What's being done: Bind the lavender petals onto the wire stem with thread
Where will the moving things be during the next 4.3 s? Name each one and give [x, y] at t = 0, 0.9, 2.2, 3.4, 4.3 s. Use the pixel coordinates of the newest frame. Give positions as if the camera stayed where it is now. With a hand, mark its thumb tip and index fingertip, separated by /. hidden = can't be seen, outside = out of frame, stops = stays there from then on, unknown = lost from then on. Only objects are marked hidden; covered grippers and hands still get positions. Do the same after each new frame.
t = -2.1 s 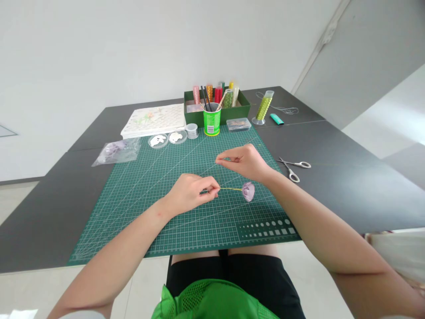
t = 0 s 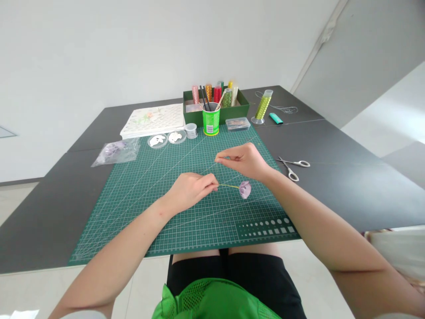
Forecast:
lavender flower on a thread-wrapped wire stem: [244, 190] [225, 145] [242, 185] [217, 147] [214, 142]
left hand: [217, 185]/[214, 188] [197, 161]/[197, 164] [215, 183]/[213, 186] [194, 159]/[194, 159] [201, 162]/[202, 166]
right hand: [216, 159]/[215, 163] [212, 165]/[213, 169] [217, 161]/[214, 164] [210, 175]/[201, 183] [207, 162]/[197, 159]

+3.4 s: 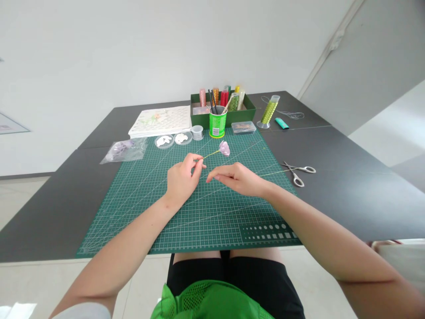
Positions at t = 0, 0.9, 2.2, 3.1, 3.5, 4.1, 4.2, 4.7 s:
lavender flower on a thread-wrapped wire stem: [224, 149] [222, 144] [228, 139] [222, 142] [221, 141] [224, 143] [223, 142] [218, 139]
left hand: [201, 160]/[201, 160] [208, 163]/[209, 167] [217, 170]/[219, 173] [216, 167]/[216, 171] [216, 166]/[215, 170] [215, 165]/[216, 170] [216, 166]/[216, 171] [209, 162]/[209, 167]
right hand: [216, 176]/[207, 184] [214, 163]/[204, 160] [217, 158]/[217, 161] [213, 162]/[213, 167] [212, 162]/[213, 166] [212, 163]/[212, 167] [213, 163]/[213, 167] [215, 165]/[213, 170]

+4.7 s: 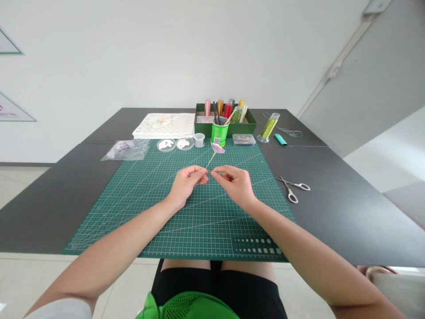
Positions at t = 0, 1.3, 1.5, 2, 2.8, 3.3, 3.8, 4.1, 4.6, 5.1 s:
lavender flower on a thread-wrapped wire stem: [218, 149] [244, 198] [246, 198] [229, 155] [225, 161] [235, 189] [245, 198] [248, 193] [220, 152] [215, 148]
left hand: [207, 170]/[207, 174] [217, 197]/[218, 201] [217, 196]/[218, 200] [208, 172]/[208, 175] [204, 173]/[205, 176] [210, 184]/[212, 188] [218, 196]/[217, 199] [220, 198]/[219, 199] [203, 171]/[201, 173] [203, 166]/[204, 167]
right hand: [212, 173]/[211, 177] [217, 177]/[218, 179] [217, 179]/[217, 180] [214, 178]/[215, 179] [214, 178]/[213, 185] [218, 174]/[216, 181] [217, 176]/[217, 178] [217, 180]/[217, 180] [216, 178]/[212, 184] [221, 172]/[215, 177]

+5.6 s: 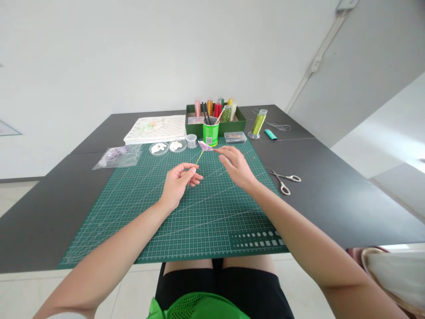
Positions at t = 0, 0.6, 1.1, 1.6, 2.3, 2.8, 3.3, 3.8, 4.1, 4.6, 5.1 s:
lavender flower on a thread-wrapped wire stem: [205, 146] [212, 152] [212, 152] [218, 154] [221, 153] [225, 145] [237, 137] [235, 137] [237, 137] [233, 137] [222, 149]
silver metal hairpin stick: [220, 116] [220, 116] [220, 116] [220, 116] [220, 116] [220, 116] [220, 116] [222, 110] [217, 100] [196, 174] [199, 181]
left hand: [198, 168]/[198, 168] [207, 173]/[207, 174] [207, 174]/[207, 176] [207, 174]/[206, 178] [207, 174]/[206, 178] [204, 168]/[205, 166] [217, 115]/[217, 113] [221, 110]/[223, 116] [219, 83]/[221, 92] [203, 145]/[206, 151] [207, 165]/[210, 173]
right hand: [221, 156]/[213, 153] [205, 167]/[204, 174] [202, 169]/[203, 172] [200, 170]/[204, 174] [203, 169]/[205, 173] [210, 163]/[212, 168] [222, 154]/[222, 159] [221, 154]/[221, 159] [223, 153]/[223, 159] [218, 155]/[219, 160] [207, 166]/[209, 171]

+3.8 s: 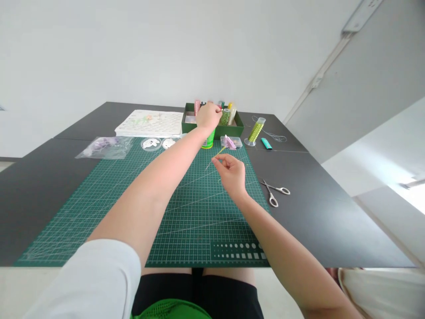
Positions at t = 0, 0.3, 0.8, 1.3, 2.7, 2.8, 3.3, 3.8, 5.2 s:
lavender flower on a thread-wrapped wire stem: [229, 143] [231, 142] [227, 143] [214, 153] [216, 157] [217, 156] [217, 156] [216, 155] [211, 154]
silver metal hairpin stick: [220, 113] [215, 101] [182, 178] [184, 185] [193, 175] [193, 174] [177, 193] stops
left hand: [220, 113]/[220, 119] [219, 85]/[221, 94] [195, 147]/[198, 153] [197, 168]/[200, 177] [196, 176]/[196, 187] [198, 174]/[196, 186] [199, 175]/[205, 185] [201, 174]/[206, 182] [199, 173]/[208, 180]
right hand: [213, 158]/[213, 163] [215, 158]/[215, 163] [209, 160]/[210, 164] [196, 169]/[198, 175] [196, 172]/[199, 177] [196, 171]/[199, 174] [200, 168]/[204, 179] [197, 169]/[200, 174] [202, 168]/[198, 170]

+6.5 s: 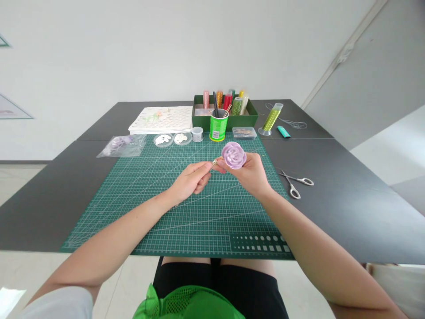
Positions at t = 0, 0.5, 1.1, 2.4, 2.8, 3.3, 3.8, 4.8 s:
lavender flower on a thread-wrapped wire stem: [234, 155] [235, 158] [233, 155] [226, 144] [227, 144] [226, 147] [225, 146] [222, 145]
silver metal hairpin stick: [196, 184] [198, 187] [194, 190] [196, 187] [196, 188] [195, 188] [197, 188] [198, 172]
left hand: [214, 163]/[221, 175] [215, 165]/[215, 177] [215, 167]/[221, 178] [217, 167]/[220, 181] [217, 168]/[222, 180] [216, 168]/[223, 177] [217, 169]/[217, 177] [208, 163]/[212, 173]
right hand: [214, 162]/[219, 169] [214, 163]/[218, 168] [215, 162]/[218, 168] [216, 158]/[223, 170] [215, 159]/[222, 171] [214, 160]/[221, 172] [213, 162]/[217, 167] [224, 160]/[222, 165]

